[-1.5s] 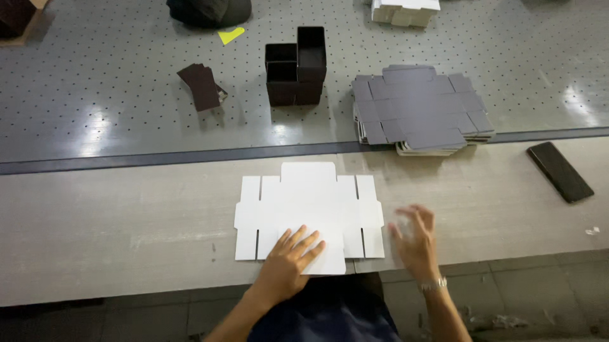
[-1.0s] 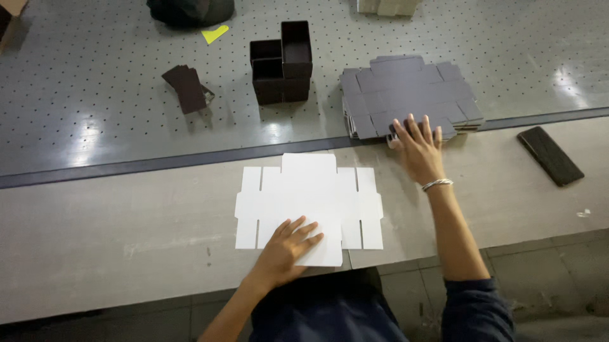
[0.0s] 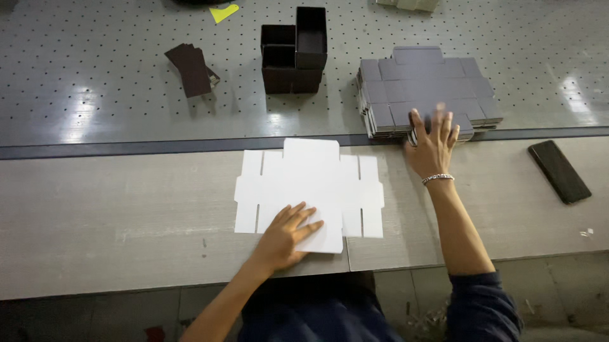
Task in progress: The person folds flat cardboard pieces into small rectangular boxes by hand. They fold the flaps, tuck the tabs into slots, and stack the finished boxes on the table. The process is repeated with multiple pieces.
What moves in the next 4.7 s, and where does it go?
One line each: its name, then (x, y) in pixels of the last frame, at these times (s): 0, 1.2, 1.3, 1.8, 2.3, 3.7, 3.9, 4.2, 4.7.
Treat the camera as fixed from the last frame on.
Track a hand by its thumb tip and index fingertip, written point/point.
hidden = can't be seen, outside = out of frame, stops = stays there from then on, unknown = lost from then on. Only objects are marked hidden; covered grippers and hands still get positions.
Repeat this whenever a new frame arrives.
left hand: (308, 252)/(322, 224) (297, 193)/(292, 160) (300, 199)/(308, 177) (323, 243)/(314, 181) (294, 205)/(292, 199) (311, 254)/(308, 216) (309, 260)/(307, 211) (308, 232)/(307, 207) (304, 199)/(304, 195)
right hand: (409, 143)/(413, 111) (328, 190)/(344, 157) (327, 187)/(326, 166) (332, 194)/(323, 173) (328, 203)/(334, 202) (277, 247)/(276, 199) (295, 244)/(297, 196) (327, 225)/(321, 199) (331, 192)/(331, 187)

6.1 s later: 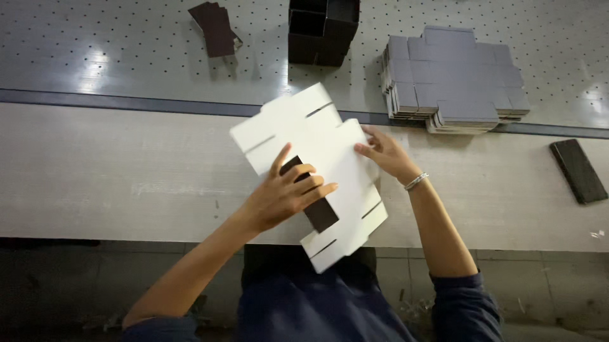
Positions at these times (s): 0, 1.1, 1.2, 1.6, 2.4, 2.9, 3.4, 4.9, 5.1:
white and dark brown cardboard box blank: (314, 177) (322, 166) (320, 165) (322, 160) (321, 157) (321, 160) (319, 160) (318, 151) (314, 140)
left hand: (313, 190)/(330, 185) (294, 201)/(318, 187) (287, 187)/(306, 176) (305, 166)/(294, 138) (314, 180)/(303, 144) (290, 196)/(305, 194) (308, 186)/(311, 166) (262, 180)/(271, 171) (272, 183)/(285, 175)
right hand: (350, 147)/(357, 126) (356, 196)/(342, 173) (358, 196)/(343, 177) (342, 168)/(356, 146) (340, 168)/(340, 142) (346, 212)/(336, 197) (338, 183)/(338, 162) (385, 172)/(388, 178) (374, 146)/(376, 147)

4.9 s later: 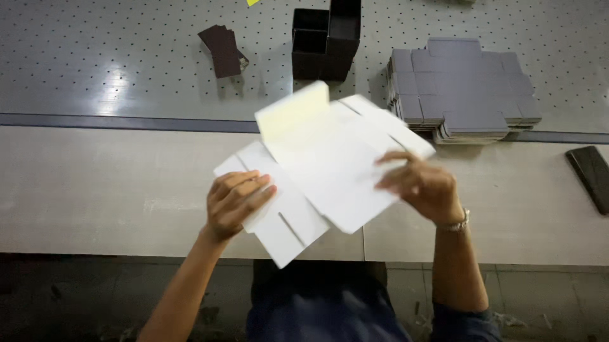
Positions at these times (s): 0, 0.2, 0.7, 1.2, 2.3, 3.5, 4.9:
white and dark brown cardboard box blank: (322, 171) (319, 159) (319, 178) (316, 178) (319, 179) (321, 189) (335, 175)
left hand: (268, 200)/(276, 191) (278, 202)/(291, 193) (319, 229)/(317, 215) (325, 247)/(321, 199) (319, 192)/(325, 179) (269, 196)/(274, 184) (304, 213)/(310, 212)
right hand: (388, 192)/(392, 198) (379, 163)/(381, 165) (340, 223)/(342, 219) (324, 228)/(323, 192) (331, 189)/(332, 160) (377, 182)/(379, 180) (367, 235)/(352, 213)

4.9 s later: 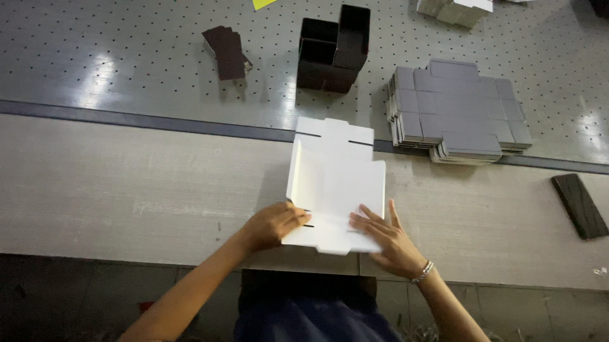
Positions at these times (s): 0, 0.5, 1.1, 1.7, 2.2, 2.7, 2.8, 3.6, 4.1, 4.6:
white and dark brown cardboard box blank: (334, 186) (330, 184) (329, 178) stops
left hand: (300, 223)/(306, 223) (297, 217)/(300, 215) (311, 209)/(321, 198) (321, 204)/(317, 168) (309, 244)/(313, 233) (310, 215)/(323, 208) (312, 223)/(326, 210) (322, 227)/(323, 209) (324, 206)/(330, 187) (328, 213)/(329, 190)
right hand: (362, 249)/(348, 225) (360, 225)/(351, 215) (348, 205)/(344, 185) (339, 205)/(356, 169) (345, 246)/(338, 229) (340, 219)/(337, 195) (339, 219)/(332, 199) (337, 231)/(336, 209) (339, 200)/(333, 183) (330, 214)/(330, 180)

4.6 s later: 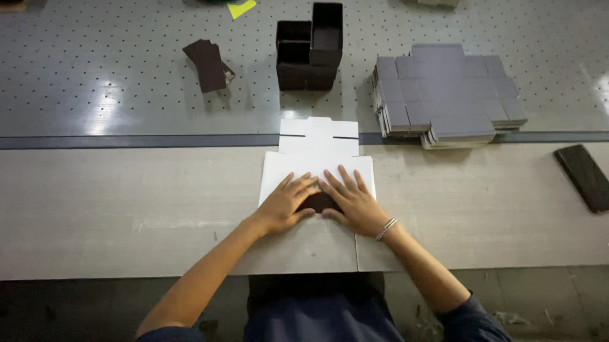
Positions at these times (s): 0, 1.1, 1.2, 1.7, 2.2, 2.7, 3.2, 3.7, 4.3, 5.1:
white and dark brown cardboard box blank: (319, 177) (336, 185) (337, 186) (329, 194) (293, 160) (297, 200) (294, 202) (305, 209) (304, 197) (314, 192)
left hand: (319, 214)/(319, 190) (293, 209)/(286, 201) (298, 200)/(288, 196) (283, 177)/(277, 157) (299, 203)/(292, 198) (333, 219)/(347, 206) (333, 221)/(333, 181) (289, 222)/(287, 194) (301, 283)/(311, 235) (285, 205)/(278, 178)
right hand: (322, 215)/(318, 181) (306, 203)/(313, 199) (300, 198)/(311, 197) (296, 212)/(291, 205) (315, 212)/(304, 196) (354, 227)/(338, 216) (341, 201)/(353, 178) (354, 205)/(362, 186) (334, 279)/(318, 239) (342, 217)/(362, 183)

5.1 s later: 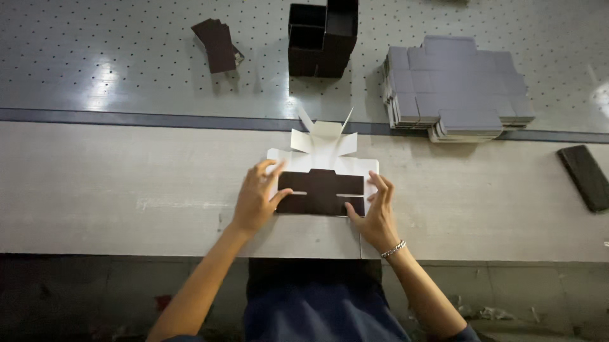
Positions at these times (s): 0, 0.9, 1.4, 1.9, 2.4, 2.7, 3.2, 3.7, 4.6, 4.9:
white and dark brown cardboard box blank: (322, 179) (316, 169) (324, 165) (323, 164) (323, 164) (324, 167) (324, 164) (332, 155) (319, 158) (325, 160)
left hand: (291, 190)/(286, 163) (301, 197)/(300, 174) (307, 226)/(309, 219) (323, 225)/(324, 202) (320, 219)/(323, 200) (324, 197)/(316, 196) (327, 194)/(329, 171) (302, 185)/(300, 184) (285, 192)/(285, 191) (292, 181)/(265, 159)
right hand: (348, 204)/(371, 172) (335, 197)/(338, 173) (341, 232)/(338, 222) (334, 205)/(334, 187) (324, 219)/(326, 196) (336, 194)/(334, 189) (327, 183)/(326, 162) (322, 221)/(304, 192) (307, 189)/(308, 182) (292, 185)/(298, 152)

